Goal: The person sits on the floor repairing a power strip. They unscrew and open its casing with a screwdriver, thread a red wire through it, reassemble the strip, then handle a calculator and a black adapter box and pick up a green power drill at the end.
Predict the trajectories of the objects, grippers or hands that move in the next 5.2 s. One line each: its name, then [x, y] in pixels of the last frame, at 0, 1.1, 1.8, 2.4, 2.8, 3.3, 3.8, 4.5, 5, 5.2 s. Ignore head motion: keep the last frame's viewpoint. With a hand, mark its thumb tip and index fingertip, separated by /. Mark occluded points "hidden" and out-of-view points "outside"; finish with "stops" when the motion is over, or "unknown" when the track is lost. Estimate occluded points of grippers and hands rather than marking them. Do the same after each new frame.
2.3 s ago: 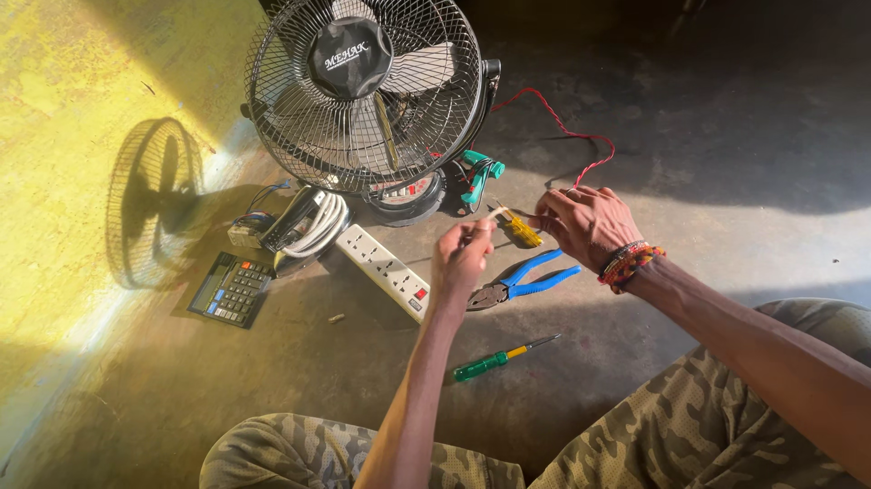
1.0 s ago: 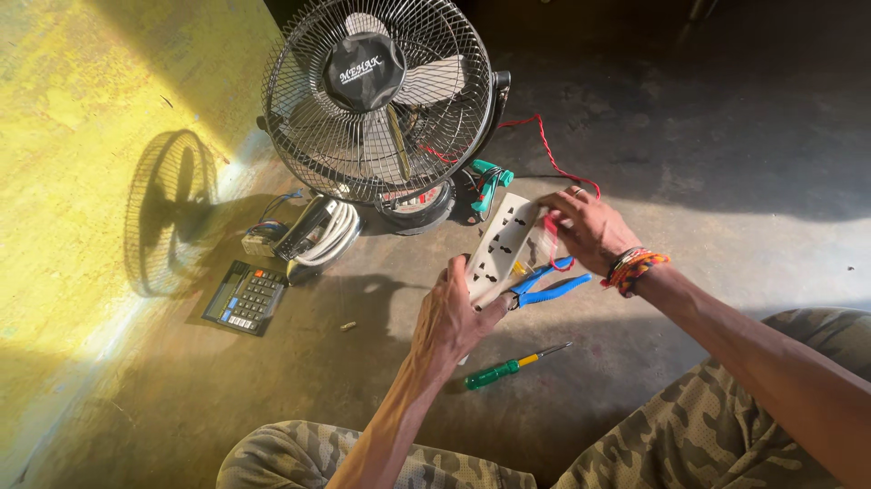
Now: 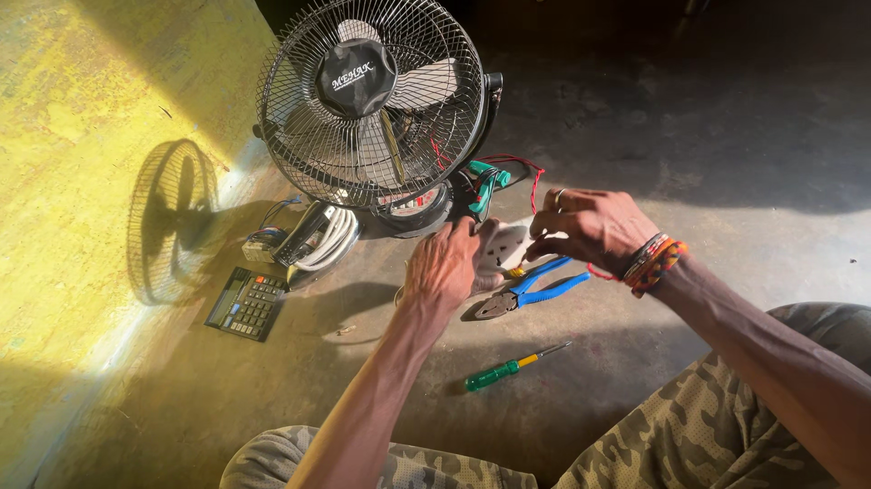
white power strip with red wire: [483, 261] [493, 211] [546, 263] [494, 225] [513, 280] [551, 262] [477, 239] [589, 318] [537, 281] [543, 293]
left hand: [488, 249]/[473, 224] [491, 244]/[462, 204] [555, 291]/[516, 244] [482, 255]/[464, 211] [524, 309]/[481, 281] [565, 307]/[530, 203] [510, 265]/[459, 224] [603, 351]/[566, 303] [540, 299]/[483, 227] [539, 319]/[507, 223]
right hand: [540, 246]/[535, 229] [531, 249]/[521, 235] [546, 238]/[543, 226] [525, 268]/[517, 261] [541, 238]/[539, 221] [543, 205]/[547, 231] [527, 251]/[517, 240] [525, 267]/[547, 259] [554, 256]/[546, 223] [550, 248]/[539, 237]

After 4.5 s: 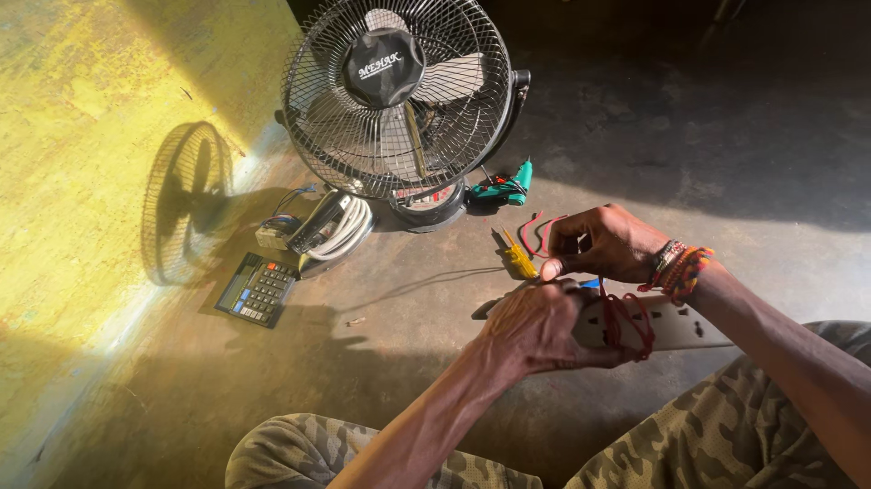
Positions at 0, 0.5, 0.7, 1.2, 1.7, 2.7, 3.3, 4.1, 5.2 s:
white power strip with red wire: [612, 323] [558, 284] [565, 297] [540, 283] [514, 249] [521, 284] [521, 238] [320, 300] [223, 397]
left hand: [622, 358]/[584, 307] [560, 301]/[504, 225] [558, 322]/[530, 222] [553, 306]/[529, 244] [463, 223]/[485, 225] [509, 245]/[499, 242] [515, 250]/[514, 270] [275, 284]/[279, 292] [293, 316]/[216, 282]
right hand: [545, 269]/[567, 262] [577, 258]/[569, 224] [572, 250]/[560, 238] [572, 316]/[547, 234] [537, 282]/[529, 217] [546, 318]/[517, 256] [524, 269]/[523, 215] [313, 339]/[312, 284] [373, 358]/[361, 308]

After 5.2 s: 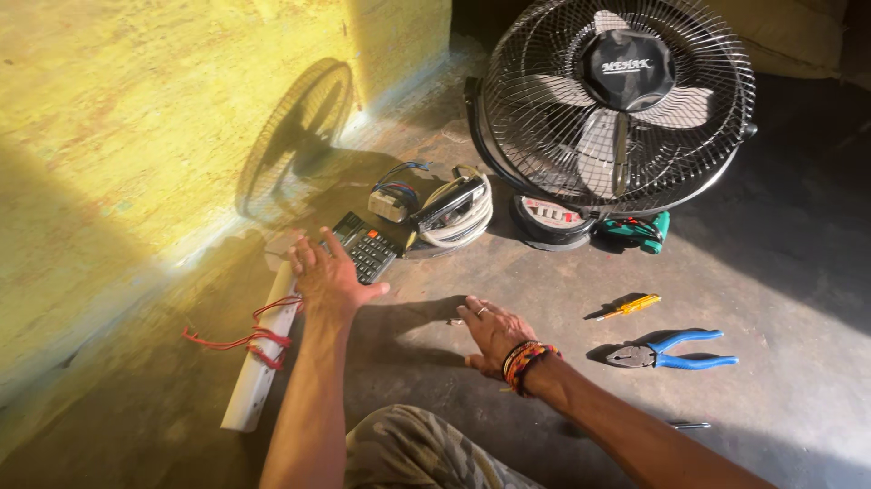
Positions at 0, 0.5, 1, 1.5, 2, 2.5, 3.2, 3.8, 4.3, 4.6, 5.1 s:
black calculator: [362, 249] [359, 235] [556, 272] [599, 296] [592, 294] [587, 292] [586, 303] [594, 310] [600, 310] stops
blue-handled pliers: [663, 353] [663, 353] [663, 353] [663, 353] [663, 353] [684, 340] [709, 339] stops
left hand: [384, 290]/[320, 231] [380, 258]/[317, 234] [510, 276]/[562, 285] [569, 290]/[611, 308] [559, 287]/[594, 306] [545, 283]/[597, 314] [557, 292]/[585, 318] [557, 309]/[545, 278] [561, 304]/[557, 283] [565, 300]/[559, 279] [570, 296]/[559, 277]
right hand: [466, 359]/[462, 304] [480, 346]/[477, 304] [606, 284]/[585, 269] [657, 319]/[641, 288] [649, 327]/[636, 288] [628, 372]/[623, 327] [640, 323]/[623, 304] [650, 317]/[621, 319] [651, 319]/[622, 320] stops

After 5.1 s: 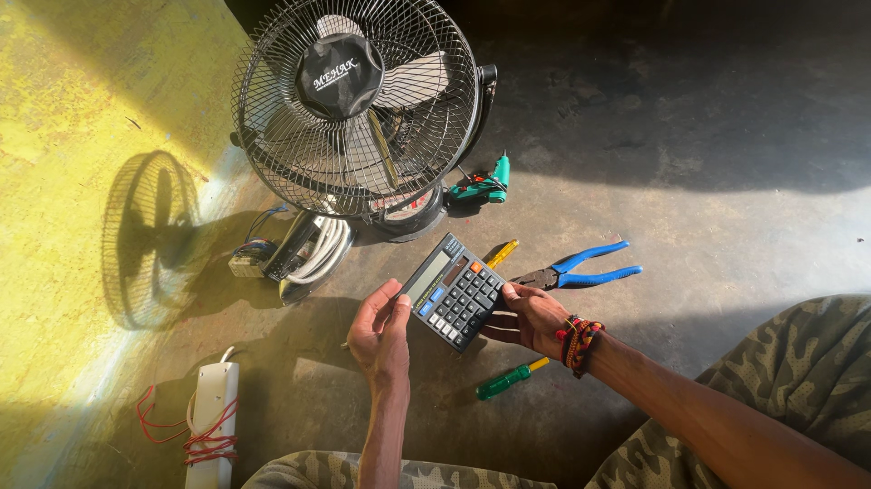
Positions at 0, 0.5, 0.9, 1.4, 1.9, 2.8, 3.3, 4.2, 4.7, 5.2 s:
black calculator: [453, 292] [453, 288] [452, 283] [421, 301] [429, 313] stops
small yellow screwdriver: [499, 257] [499, 257] [499, 257] [499, 257] [496, 259] [475, 266] [471, 278] [470, 284] [465, 287] [459, 294]
left hand: [402, 298]/[393, 281] [401, 293]/[394, 274] [402, 289]/[393, 266] [393, 284]/[390, 279] [376, 310]/[405, 299] [415, 312]/[409, 303] stops
right hand: [504, 285]/[485, 293] [506, 283]/[487, 293] [502, 286]/[492, 292] [465, 333]/[453, 306] [485, 268]/[499, 254] [483, 283]/[474, 232] [481, 287]/[474, 252] [481, 279]/[488, 255] [482, 280]/[480, 259] [480, 288]/[472, 272]

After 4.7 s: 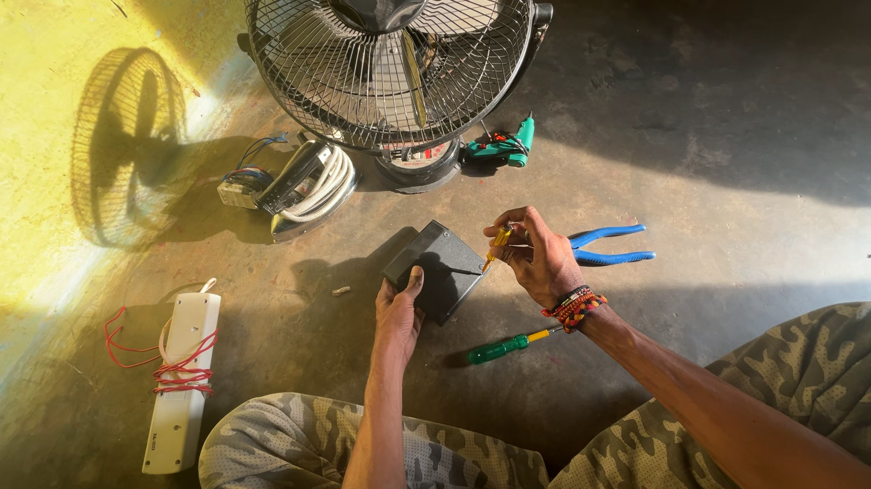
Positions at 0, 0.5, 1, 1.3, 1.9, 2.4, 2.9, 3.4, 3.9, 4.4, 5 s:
small yellow screwdriver: [495, 246] [491, 252] [511, 260] stops
green-handled screwdriver: [520, 341] [520, 341] [520, 341] [500, 348] [503, 235] [501, 237] [514, 252] [509, 245] [493, 258] [494, 251] [500, 251]
right hand: [500, 246]/[503, 224] [497, 254]/[492, 236] [502, 262]/[489, 240] [493, 359]/[489, 336] [511, 234]/[521, 197] [510, 239]/[517, 205] [487, 267]/[513, 246] [502, 254]/[514, 230] [475, 248]/[477, 226] [482, 263]/[472, 222] [495, 261]/[484, 221]

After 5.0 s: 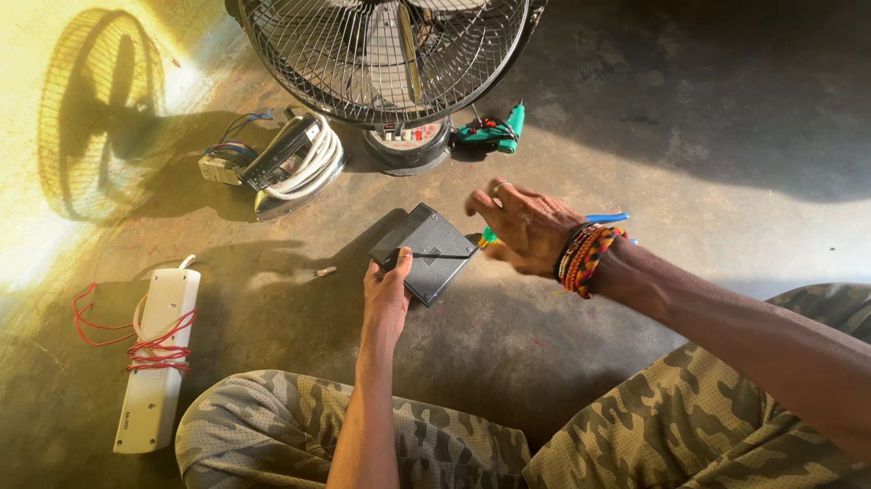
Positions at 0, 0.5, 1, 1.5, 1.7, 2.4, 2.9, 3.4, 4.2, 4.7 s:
right hand: [484, 245]/[475, 206] [491, 243]/[496, 225] [497, 236]/[502, 224] [497, 241]/[511, 232] [492, 244]/[500, 231] [496, 247]/[489, 238] [497, 251]/[482, 236] [506, 254]/[501, 233] [504, 240]/[498, 229] [490, 246]/[479, 234]

